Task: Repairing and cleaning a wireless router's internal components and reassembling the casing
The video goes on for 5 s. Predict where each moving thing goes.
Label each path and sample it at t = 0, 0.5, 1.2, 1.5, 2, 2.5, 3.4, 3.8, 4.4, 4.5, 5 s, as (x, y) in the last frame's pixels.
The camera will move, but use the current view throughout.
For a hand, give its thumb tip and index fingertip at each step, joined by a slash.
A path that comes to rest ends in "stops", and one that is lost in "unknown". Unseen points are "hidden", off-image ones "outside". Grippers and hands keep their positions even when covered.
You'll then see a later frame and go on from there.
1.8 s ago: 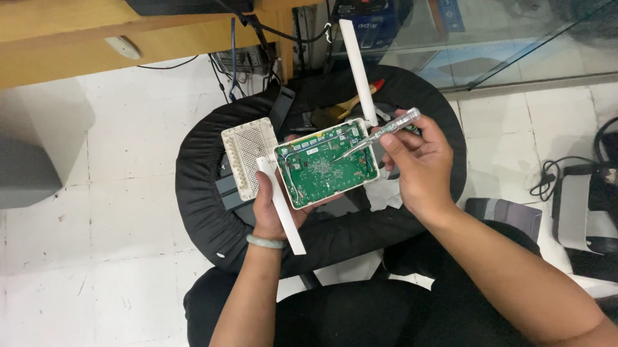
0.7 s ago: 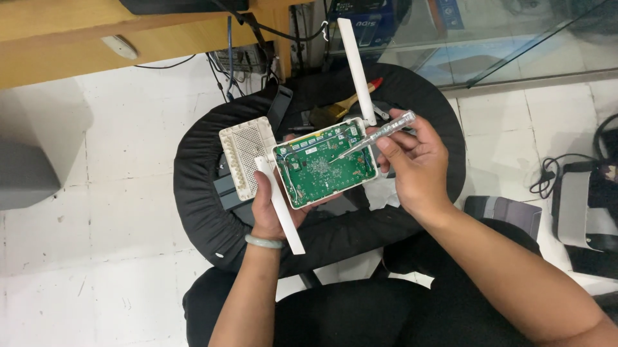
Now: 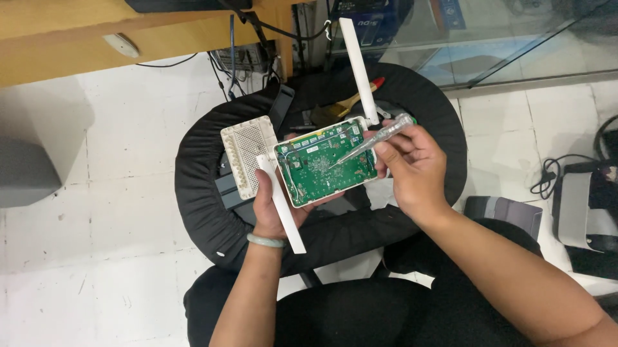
open white router with green circuit board: (326, 162) (328, 162) (328, 163) (337, 168) (344, 175) (343, 175) (347, 176) (335, 167) stops
clear-handled tester screwdriver: (371, 142) (373, 137) (372, 139) (371, 134) (362, 129) (362, 128) (359, 127) (367, 127) (359, 136) (355, 141) (338, 160)
left hand: (251, 167)/(292, 135) (254, 167)/(295, 134) (251, 166)/(294, 134) (268, 168)/(308, 138) (276, 170)/(316, 141) (278, 171)/(316, 142) (280, 173)/(318, 143) (260, 168)/(301, 138) (254, 166)/(302, 141) (256, 166)/(304, 142) (262, 164)/(309, 144)
right hand: (378, 144)/(384, 123) (379, 137)/(387, 122) (379, 139)/(387, 129) (378, 132)/(386, 121) (366, 127)/(374, 116) (366, 124)/(371, 115) (364, 122)/(371, 111) (373, 122)/(380, 112) (365, 131)/(372, 121) (361, 137)/(367, 126) (341, 158)/(347, 145)

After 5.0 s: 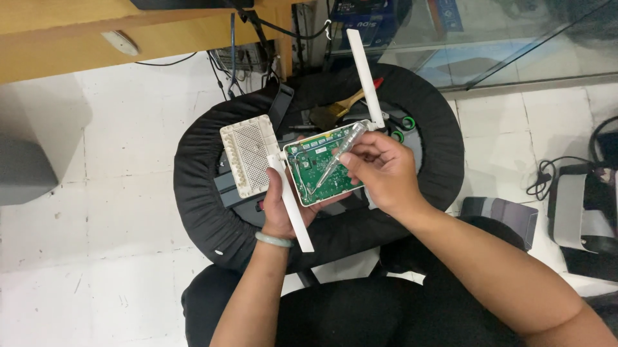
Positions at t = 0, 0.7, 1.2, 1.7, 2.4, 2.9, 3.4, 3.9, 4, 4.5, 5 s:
open white router with green circuit board: (333, 164) (337, 168) (331, 164) (327, 160) (325, 160) (322, 158) (326, 161) stops
clear-handled tester screwdriver: (337, 159) (362, 125) (381, 112) (369, 121) (378, 117) (371, 120) (399, 94) stops
left hand: (261, 163)/(308, 143) (265, 167)/(305, 139) (258, 165)/(299, 138) (251, 167)/(295, 138) (250, 165)/(292, 133) (246, 165)/(285, 132) (250, 166)/(291, 134) stops
right hand: (340, 157)/(346, 144) (365, 118)/(372, 106) (391, 102)/(396, 93) (376, 117)/(381, 105) (386, 110)/(391, 100) (379, 115)/(386, 104) (409, 89)/(416, 82) (406, 92)/(413, 83) (405, 92)/(413, 83) (398, 98)/(407, 87) (402, 95)/(414, 85)

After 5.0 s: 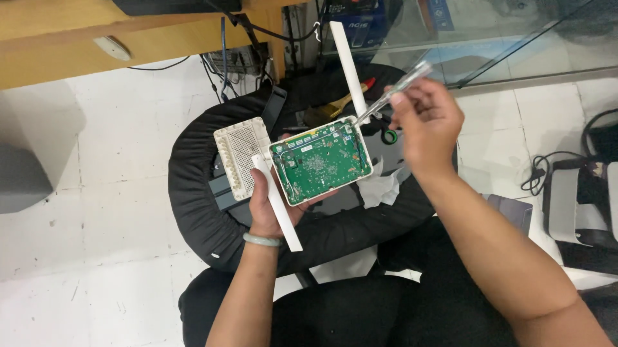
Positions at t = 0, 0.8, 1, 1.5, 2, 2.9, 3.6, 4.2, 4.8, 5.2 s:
open white router with green circuit board: (321, 162) (286, 154) (289, 154) (299, 156) (307, 158) (320, 165) (315, 165) (308, 159) (315, 161) (315, 162)
clear-handled tester screwdriver: (388, 96) (351, 133) hidden hidden hidden hidden hidden hidden hidden hidden
crumpled white tissue: (381, 188) (381, 188) (381, 188) (376, 184) (402, 110) (327, 178) (401, 155) (380, 171) (371, 168) (369, 167)
left hand: (245, 166)/(285, 135) (206, 166)/(251, 134) (205, 169)/(251, 128) (215, 170)/(259, 128) (236, 168)/(274, 129) (253, 171)/(286, 137) (242, 177)/(274, 137) (238, 176)/(271, 133) (258, 184)/(279, 140) (257, 182)/(278, 138)
right hand: (393, 94)/(404, 84) (349, 129)/(345, 116) (342, 164)/(340, 155) (387, 188)/(395, 167) (399, 135)/(407, 141) (343, 194)/(339, 193) (381, 149)/(378, 144) (366, 165)/(364, 164) (359, 165)/(363, 163) (357, 168)/(361, 165)

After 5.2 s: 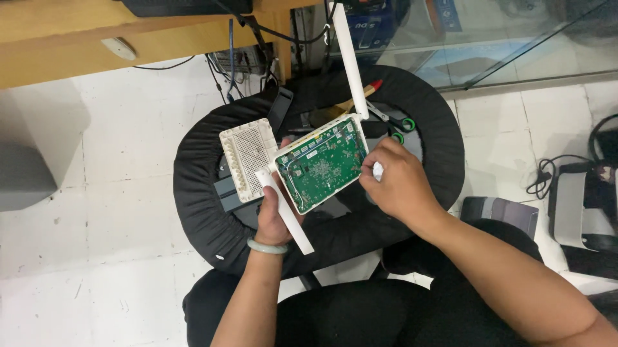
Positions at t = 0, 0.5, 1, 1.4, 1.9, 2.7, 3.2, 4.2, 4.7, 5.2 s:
open white router with green circuit board: (322, 164) (318, 161) (326, 164) (323, 162) (320, 160) (325, 166) (316, 162) stops
crumpled white tissue: (378, 171) (372, 168) (385, 159) (403, 164) (389, 168) (384, 165) (382, 164) (383, 165) (405, 152) (380, 167)
left hand: (264, 185)/(285, 140) (275, 180)/(281, 137) (315, 194)/(293, 141) (301, 195)/(283, 137) (297, 195)/(276, 140) (302, 203)/(283, 146) (297, 199)/(279, 139) (281, 196)/(270, 146) (283, 196)/(276, 147) (288, 197)/(276, 144)
right hand: (364, 170)/(368, 168) (362, 167)/(367, 169) (370, 159)/(374, 157) (383, 152)/(379, 154) (373, 161)/(371, 156) (375, 165)/(381, 164) (369, 162)/(375, 160) (367, 158)/(370, 159) (386, 138)/(386, 142) (352, 162)/(369, 149)

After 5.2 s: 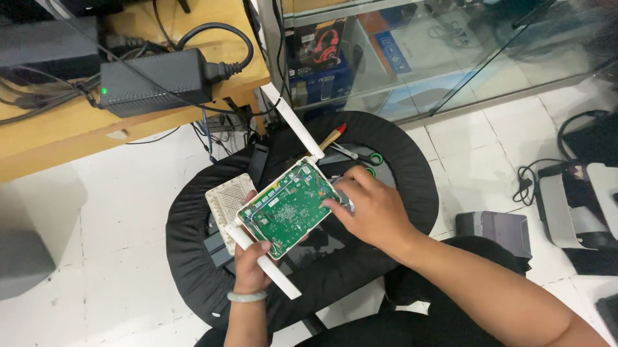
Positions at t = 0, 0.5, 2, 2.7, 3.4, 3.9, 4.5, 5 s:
open white router with green circuit board: (289, 207) (295, 210) (308, 217) (299, 219) (299, 218) (306, 213) (298, 216) (301, 217)
crumpled white tissue: (350, 204) (349, 199) (336, 196) (342, 202) (345, 206) (323, 212) (325, 214) (329, 210)
left hand: (270, 245)/(254, 197) (281, 246)/(260, 197) (285, 252)/(271, 195) (263, 254)/(256, 198) (272, 259)/(261, 204) (266, 243)/(268, 192) (258, 242)/(261, 194) (264, 243)/(263, 196)
right hand: (324, 203)/(337, 189) (333, 194)/(337, 191) (344, 176)/(339, 172) (365, 174)/(354, 175) (341, 199)/(344, 188) (345, 191)/(345, 182) (338, 196)/(328, 190) (338, 196)/(330, 188)

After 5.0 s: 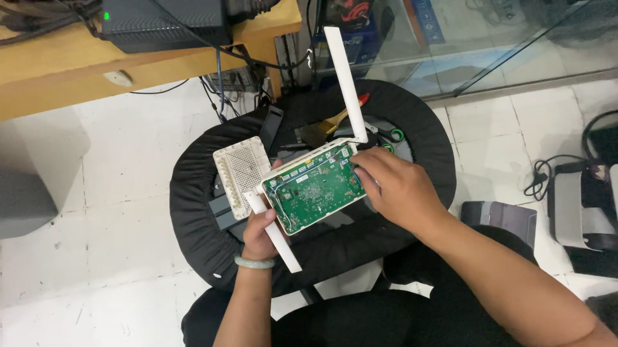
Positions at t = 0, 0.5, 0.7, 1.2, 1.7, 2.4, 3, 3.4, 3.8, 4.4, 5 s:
open white router with green circuit board: (314, 188) (312, 187) (316, 188) (317, 188) (322, 186) (308, 178) (301, 176) (282, 178) (294, 181) (295, 177) (292, 175)
clear-handled tester screwdriver: hidden hidden hidden hidden hidden (356, 182) (356, 182) (365, 174) (375, 165) (393, 148) (383, 147)
crumpled white tissue: (377, 184) (365, 182) (367, 180) (373, 175) (378, 170) (381, 189) (352, 214) stops
left hand: (272, 211)/(274, 162) (276, 214)/(274, 162) (284, 216)/(281, 163) (287, 217)/(281, 163) (305, 230)/(289, 175) (281, 212)/(266, 164) (267, 209)/(258, 159) (229, 207)/(241, 152) (249, 205)/(252, 151) (254, 207)/(251, 155) (251, 207)/(248, 155)
right hand: (357, 170)/(350, 161) (349, 177)/(352, 164) (355, 175)/(356, 165) (357, 171)/(357, 165) (355, 165)/(363, 163) (372, 163)/(373, 154) (385, 149)/(385, 142) (342, 189)/(341, 179) (338, 195)/(342, 194) (415, 151)/(420, 140) (403, 150)/(410, 142)

